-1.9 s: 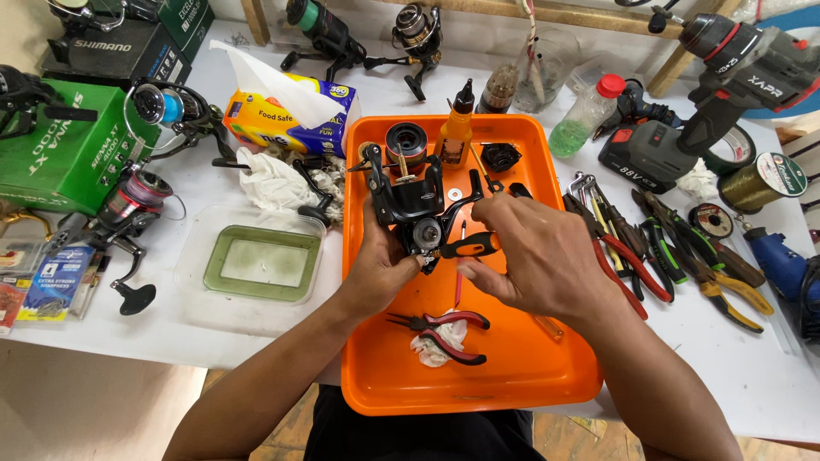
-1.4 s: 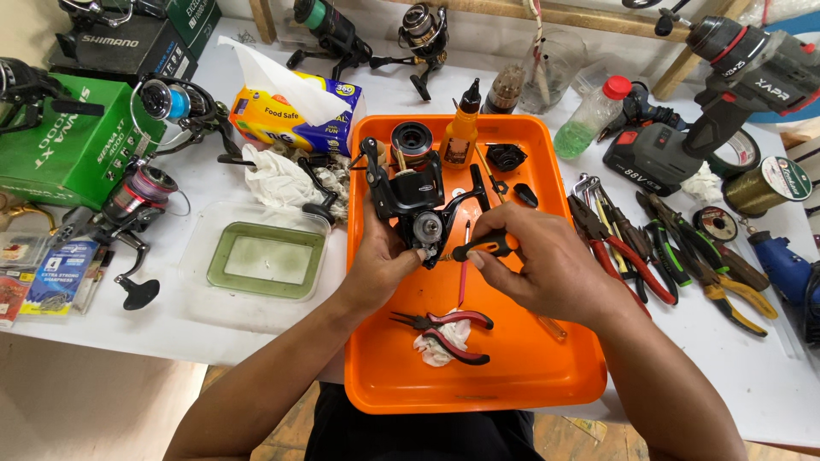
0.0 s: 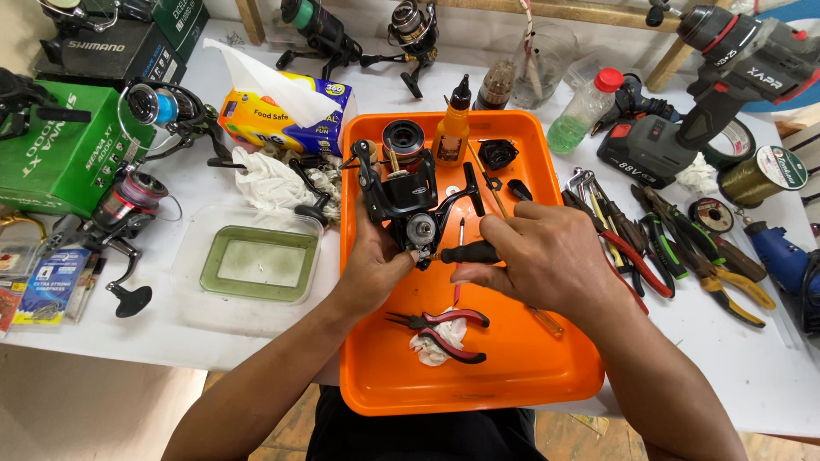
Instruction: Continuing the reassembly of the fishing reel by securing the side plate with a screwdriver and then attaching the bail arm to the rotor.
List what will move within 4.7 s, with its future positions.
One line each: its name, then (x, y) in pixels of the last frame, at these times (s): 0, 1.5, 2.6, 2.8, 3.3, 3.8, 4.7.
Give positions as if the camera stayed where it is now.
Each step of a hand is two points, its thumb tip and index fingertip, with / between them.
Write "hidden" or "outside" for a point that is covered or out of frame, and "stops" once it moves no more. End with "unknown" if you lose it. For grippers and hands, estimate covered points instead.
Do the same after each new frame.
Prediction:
right hand: (453, 280)/(509, 259) (463, 272)/(484, 240) (467, 272)/(486, 249) (465, 262)/(498, 255) (457, 272)/(486, 258) (463, 272)/(484, 257) (465, 256)/(458, 244)

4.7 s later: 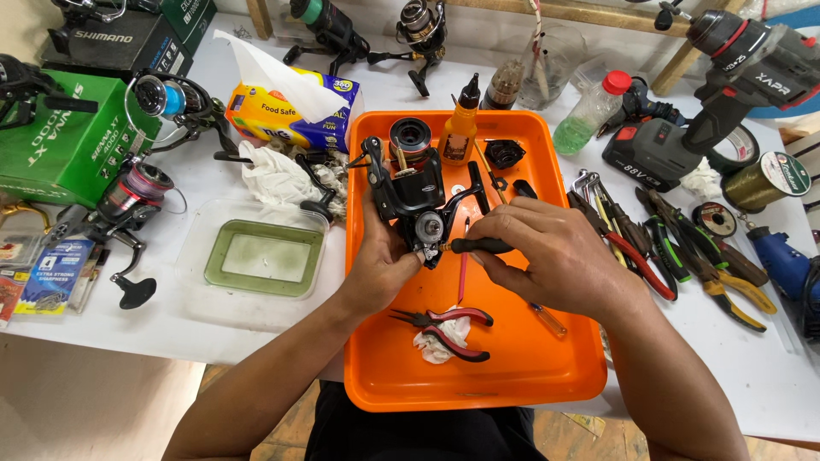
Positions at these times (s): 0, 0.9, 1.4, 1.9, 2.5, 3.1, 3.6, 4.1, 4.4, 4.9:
black spinning reel body with exposed gears: (418, 199) (419, 201) (422, 204) (423, 205) (423, 205) (421, 203) (419, 203) (419, 207) (426, 209) (428, 228)
black and orange screwdriver: (477, 245) (471, 247) (464, 253) (474, 259) (475, 260) (473, 256) (481, 251) (531, 185) (518, 178) (513, 182)
left hand: (427, 263)/(391, 184) (429, 266)/(397, 184) (429, 268)/(400, 189) (431, 270)/(401, 188) (429, 270)/(400, 190) (428, 266)/(399, 188) (426, 264)/(394, 183) (403, 240)/(398, 179) (365, 204)/(404, 167) (379, 221)/(440, 200)
right hand: (473, 253)/(467, 241) (482, 256)/(467, 253) (486, 263)/(468, 266) (474, 276)/(482, 250) (464, 272)/(513, 262) (465, 268)/(502, 255) (484, 261)/(471, 247) (498, 193)/(507, 174) (496, 189)/(501, 206) (492, 195)/(494, 216)

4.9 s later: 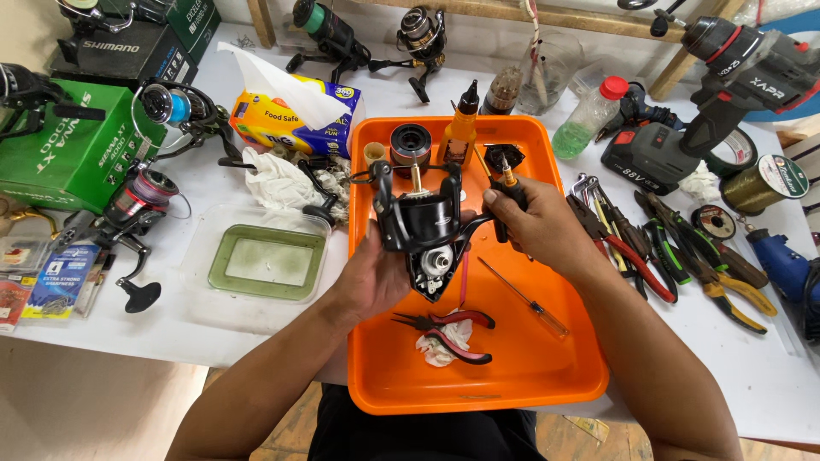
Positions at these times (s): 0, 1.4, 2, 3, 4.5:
black spinning reel body with exposed gears: (428, 230) (389, 201) (402, 195) (418, 205) (415, 204)
black and orange screwdriver: (511, 184) (456, 266) (446, 268) (453, 274) (440, 264)
left hand: (380, 224)/(440, 203) (322, 192)/(418, 174) (349, 185)/(427, 156) (391, 221)/(429, 161) (389, 204)/(428, 170)
right hand: (491, 198)/(494, 218) (459, 281)/(448, 257) (446, 276)/(440, 264) (454, 276)/(436, 270) (448, 273)/(436, 263)

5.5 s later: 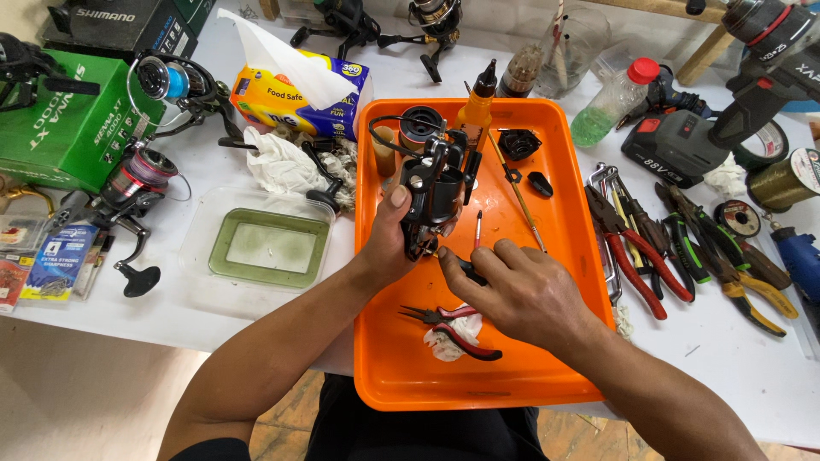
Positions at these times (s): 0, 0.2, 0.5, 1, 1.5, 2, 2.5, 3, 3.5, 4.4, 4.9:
black spinning reel body with exposed gears: (430, 193) (431, 189) (437, 191) (442, 203) (443, 206) (448, 207) (446, 209) (425, 186) (417, 193) (447, 201) (472, 208)
black and orange screwdriver: (469, 269) (461, 264) (471, 265) (459, 265) (462, 265) (466, 262) (465, 263) (486, 242) (520, 233) (539, 266) (539, 266)
left hand: (407, 195)/(439, 156) (394, 200)/(438, 149) (399, 205)/(439, 141) (425, 213)/(448, 145) (431, 221)/(449, 146) (439, 225)/(450, 153) (442, 235)/(454, 159) (393, 199)/(435, 161) (357, 180)/(445, 165) (392, 174)/(467, 165) (461, 213)/(458, 186)
right hand: (470, 270)/(449, 269) (458, 269)/(447, 261) (458, 272)/(449, 263) (453, 276)/(446, 263) (451, 271)/(446, 263) (454, 269)/(450, 270) (452, 270)/(448, 273) (489, 246)/(473, 245) (531, 250)/(536, 235) (535, 181)/(503, 201) (572, 170)/(529, 197)

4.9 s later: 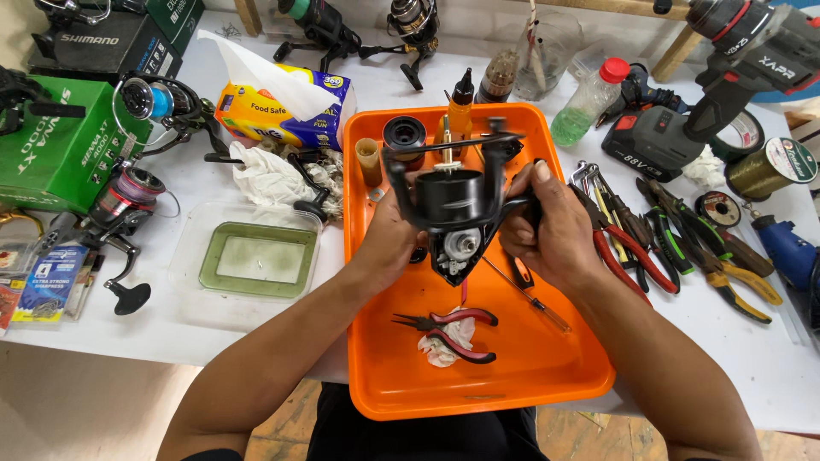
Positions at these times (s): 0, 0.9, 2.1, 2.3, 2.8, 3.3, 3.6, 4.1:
left hand: (444, 217)/(440, 190) (374, 171)/(408, 162) (433, 204)/(422, 169) (415, 188)/(422, 169) (379, 180)/(401, 158) (406, 197)/(421, 161) (421, 188)/(428, 166) (396, 178)/(418, 173)

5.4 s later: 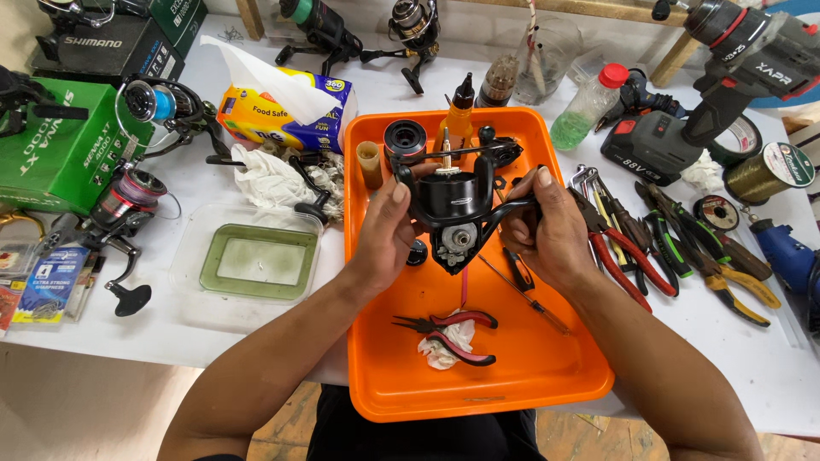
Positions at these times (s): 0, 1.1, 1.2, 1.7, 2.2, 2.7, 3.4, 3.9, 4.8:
black spinning reel body with exposed gears: (452, 209) (456, 208) (456, 207) (451, 210) (437, 217) (394, 178) (362, 159) (384, 175) (395, 181)
black reel side plate: (505, 152) (505, 152) (505, 152) (505, 152) (505, 152) (505, 152) (505, 152) (495, 150) (500, 197)
left hand: (405, 192)/(433, 167) (375, 175)/(415, 166) (371, 176)/(413, 168) (396, 207)/(438, 172) (437, 217)/(457, 184) (369, 183)/(394, 148) (337, 169)/(358, 130) (360, 185)/(369, 140) (377, 184)/(397, 150)
right hand: (549, 180)/(514, 198) (550, 180)/(516, 199) (549, 179)/(516, 199) (546, 179)/(510, 199) (525, 178)/(493, 192) (575, 148)/(518, 191) (538, 169)/(538, 151) (511, 150)/(518, 147) (526, 202)/(529, 188)

